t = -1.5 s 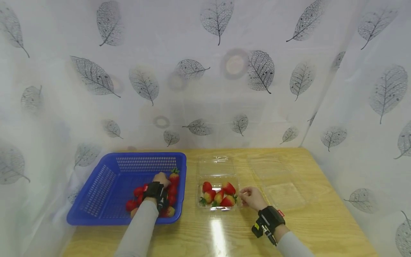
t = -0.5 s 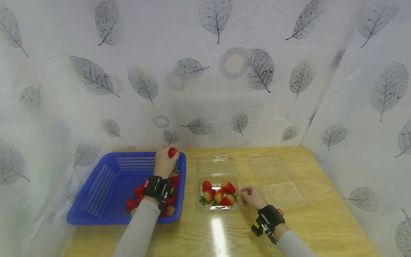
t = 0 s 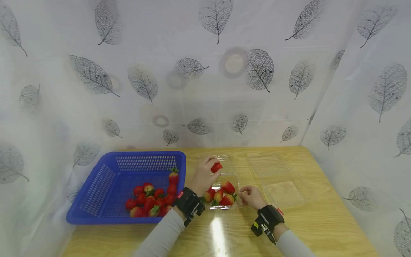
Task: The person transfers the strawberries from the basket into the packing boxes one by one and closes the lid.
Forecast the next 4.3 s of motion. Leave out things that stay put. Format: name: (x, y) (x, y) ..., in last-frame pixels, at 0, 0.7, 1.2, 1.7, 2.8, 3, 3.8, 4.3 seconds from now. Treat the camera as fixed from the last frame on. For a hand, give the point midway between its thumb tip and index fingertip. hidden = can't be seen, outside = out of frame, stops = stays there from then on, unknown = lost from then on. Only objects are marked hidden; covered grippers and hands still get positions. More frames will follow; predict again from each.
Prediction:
red strawberry: (216, 168) (222, 190) (221, 189) stops
left hand: (220, 166) (226, 190) (223, 189) (222, 190) (166, 149) (153, 159) (148, 187) (148, 189)

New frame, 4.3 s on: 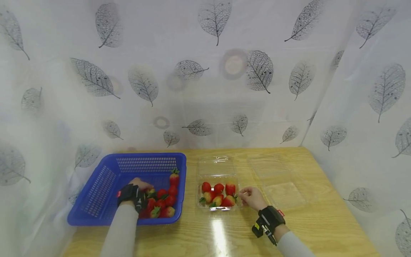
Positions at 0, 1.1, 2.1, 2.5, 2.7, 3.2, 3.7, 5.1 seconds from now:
red strawberry: hidden (169, 146) hidden hidden hidden hidden (214, 190) (214, 190)
left hand: (148, 190) (172, 144) (219, 191) (220, 195) (221, 195) (224, 187) (189, 144) unknown

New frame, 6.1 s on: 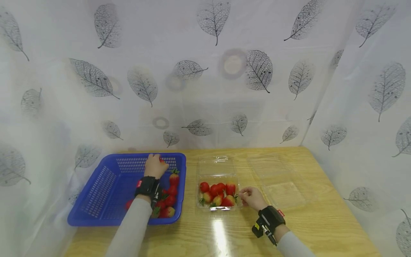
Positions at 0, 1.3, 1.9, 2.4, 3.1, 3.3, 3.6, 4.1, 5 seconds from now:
red strawberry with pale top: (161, 161) (228, 188) (226, 188) (224, 191) stops
large leafy strawberry: (174, 178) (174, 178) (174, 178) (174, 178) (174, 178) (174, 178) (175, 177) (175, 177) (172, 159)
left hand: (164, 162) (231, 192) (230, 193) (223, 168) (173, 155) (172, 165) (175, 174) (175, 178) (173, 160)

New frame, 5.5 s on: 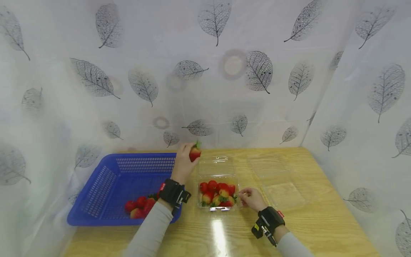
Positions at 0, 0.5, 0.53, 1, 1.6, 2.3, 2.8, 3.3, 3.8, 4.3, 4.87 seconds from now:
large leafy strawberry: (195, 153) (209, 180) (209, 181) (205, 192) (205, 192) (203, 195) stops
red strawberry: (173, 190) (173, 190) (173, 190) (173, 190) (173, 190) (173, 190) (173, 190) (174, 189) (175, 184) (174, 163) (210, 163)
left hand: (197, 152) (209, 178) (209, 181) (208, 196) (208, 194) (185, 149) (175, 167) (175, 188) (174, 190) (176, 166) (213, 165)

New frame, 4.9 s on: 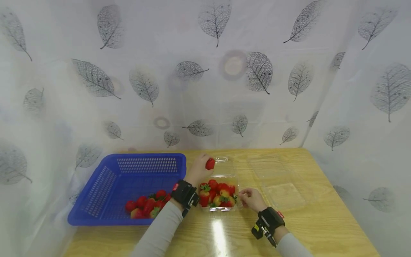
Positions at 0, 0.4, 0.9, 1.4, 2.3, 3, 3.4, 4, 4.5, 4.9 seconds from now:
red strawberry: (210, 163) (225, 178) (225, 183) stops
left hand: (213, 165) (226, 179) (225, 183) (217, 175) (196, 199) (196, 200) (196, 200) (196, 200) (195, 199) (197, 202)
right hand: (239, 196) (239, 196) (239, 195) (240, 196) (240, 195) (234, 163) (234, 161) (241, 166) (236, 187) (239, 192)

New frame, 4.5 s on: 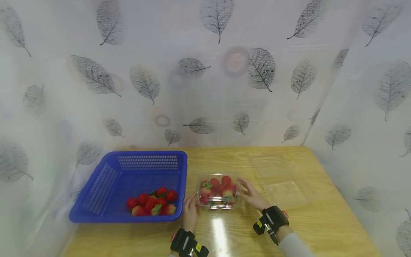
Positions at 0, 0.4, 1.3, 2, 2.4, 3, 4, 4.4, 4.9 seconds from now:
clear plastic clamshell box: (219, 191) (219, 191) (220, 191) (219, 191) (219, 191) (219, 186) (218, 161) (217, 156) (217, 153)
red strawberry: (215, 183) (215, 183) (215, 183) (215, 183) (215, 183) (215, 178) (213, 156) (213, 151) (212, 148)
red strawberry with pale top: (227, 192) (227, 192) (227, 192) (227, 192) (227, 192) (226, 188) (223, 162) (222, 157) (221, 154)
large leafy strawberry: (205, 193) (205, 193) (205, 193) (205, 193) (205, 193) (206, 185) (208, 160) (208, 155) (207, 152)
red strawberry: (226, 181) (226, 181) (226, 181) (226, 181) (226, 181) (225, 177) (222, 154) (222, 150) (221, 147)
left hand: (196, 197) (198, 200) (199, 201) (201, 195) (213, 199) (214, 193) (212, 166) (212, 158) (210, 156)
right hand: (238, 186) (240, 190) (242, 200) (238, 193) (230, 197) (229, 193) (224, 165) (223, 160) (222, 157)

